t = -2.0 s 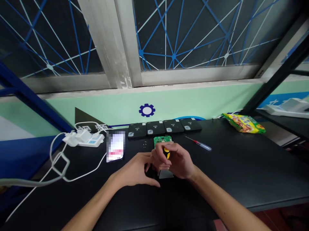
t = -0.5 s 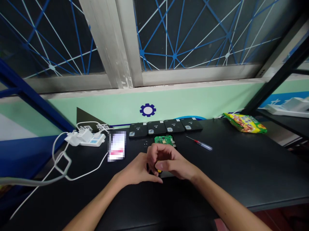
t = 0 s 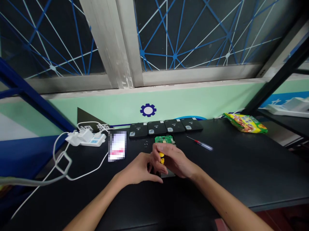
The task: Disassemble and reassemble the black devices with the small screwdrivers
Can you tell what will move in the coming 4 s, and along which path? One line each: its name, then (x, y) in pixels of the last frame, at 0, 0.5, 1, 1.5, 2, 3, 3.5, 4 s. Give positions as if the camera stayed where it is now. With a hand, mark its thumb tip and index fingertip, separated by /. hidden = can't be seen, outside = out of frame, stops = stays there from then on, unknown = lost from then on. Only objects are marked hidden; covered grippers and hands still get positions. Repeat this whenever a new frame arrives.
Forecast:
yellow and black screwdriver: (162, 159) (162, 162) (163, 165) (162, 163) (160, 168) (162, 163) (164, 159) (169, 157)
left hand: (165, 186)/(160, 177) (165, 185)/(160, 176) (165, 184)/(163, 169) (165, 185)/(158, 175) (165, 185)/(158, 173) (165, 185)/(156, 170) (164, 185)/(157, 171) (164, 185)/(152, 174)
right hand: (157, 147)/(159, 163) (158, 163)/(160, 162) (157, 152)/(151, 163) (157, 150)/(157, 169) (157, 163)/(159, 164) (159, 155)/(158, 161) (162, 148)/(161, 160) (163, 141)/(160, 160)

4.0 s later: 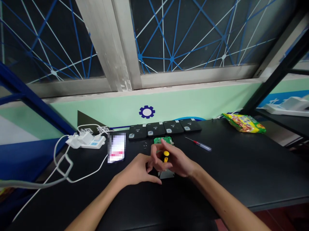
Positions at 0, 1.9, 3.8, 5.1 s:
yellow and black screwdriver: (166, 158) (166, 150) (247, 181) hidden
left hand: (163, 185)/(151, 175) (162, 177)/(160, 176) (141, 149)/(143, 150) unknown
right hand: (160, 142)/(157, 161) (169, 131)/(164, 157) (186, 208)/(173, 203) unknown

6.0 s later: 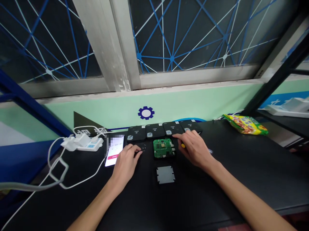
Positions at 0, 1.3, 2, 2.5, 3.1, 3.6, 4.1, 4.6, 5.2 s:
yellow and black screwdriver: (183, 146) (204, 150) (201, 126) (191, 134) (189, 143) stops
notched grey metal plate: (165, 175) (165, 175) (166, 174) (166, 174) (167, 174) (165, 167) (163, 159) (165, 152) (164, 154)
left hand: (140, 151)/(141, 152) (139, 151)/(141, 151) (166, 181)/(168, 163) (164, 184)/(166, 171) (162, 184)/(162, 171) (162, 177)/(156, 165) (160, 167)/(153, 160) (157, 155)/(158, 148) (157, 157)/(159, 147)
right hand: (180, 141)/(173, 137) (185, 145)/(179, 137) (200, 125)/(194, 119) (187, 135)/(183, 137) (192, 145)/(189, 147) (180, 143)/(179, 145) (170, 155)/(169, 162) (172, 150)/(171, 156) (172, 151)/(170, 156)

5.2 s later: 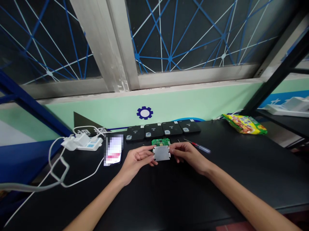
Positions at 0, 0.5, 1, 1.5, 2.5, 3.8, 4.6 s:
notched grey metal plate: (161, 153) (161, 153) (161, 154) (159, 154) (157, 151) (165, 159) (171, 151)
left hand: (155, 156)/(156, 147) (155, 156)/(156, 146) (156, 160)/(157, 146) (159, 163)/(156, 147) (157, 161)/(155, 146) (150, 155)/(154, 143) (159, 183)/(156, 165)
right hand: (169, 150)/(167, 155) (169, 150)/(167, 155) (169, 151)/(168, 157) (172, 146)/(169, 146) (189, 143)/(185, 142) (165, 175)/(162, 153) (174, 161)/(167, 148)

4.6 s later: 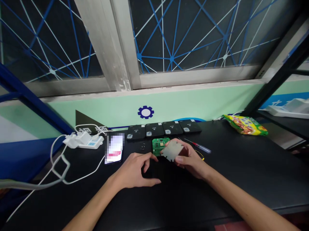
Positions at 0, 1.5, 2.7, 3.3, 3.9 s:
notched grey metal plate: (172, 151) (167, 172) stops
left hand: (159, 182)/(157, 164) (161, 187)/(156, 169) (151, 156)/(148, 151) (143, 150)/(146, 149) (144, 149)/(146, 151)
right hand: (175, 160)/(168, 148) (169, 182)/(162, 168) (166, 173)/(163, 165) (166, 169)/(164, 167) (167, 171)/(164, 170)

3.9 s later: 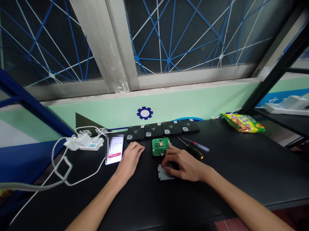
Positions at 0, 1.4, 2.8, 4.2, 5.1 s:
yellow and black screwdriver: (194, 151) (185, 144) (177, 150) (177, 145) (177, 142)
tiny screw: hidden (145, 144) (150, 149) (153, 152) (160, 159)
left hand: (144, 148)/(146, 150) (145, 145)/(145, 144) (148, 148)/(150, 146) (153, 154)/(154, 153) (153, 153)/(156, 151)
right hand: (166, 169)/(163, 168) (186, 144)/(187, 145) (169, 151)/(167, 146) (174, 144)/(175, 142) (182, 132)/(177, 133)

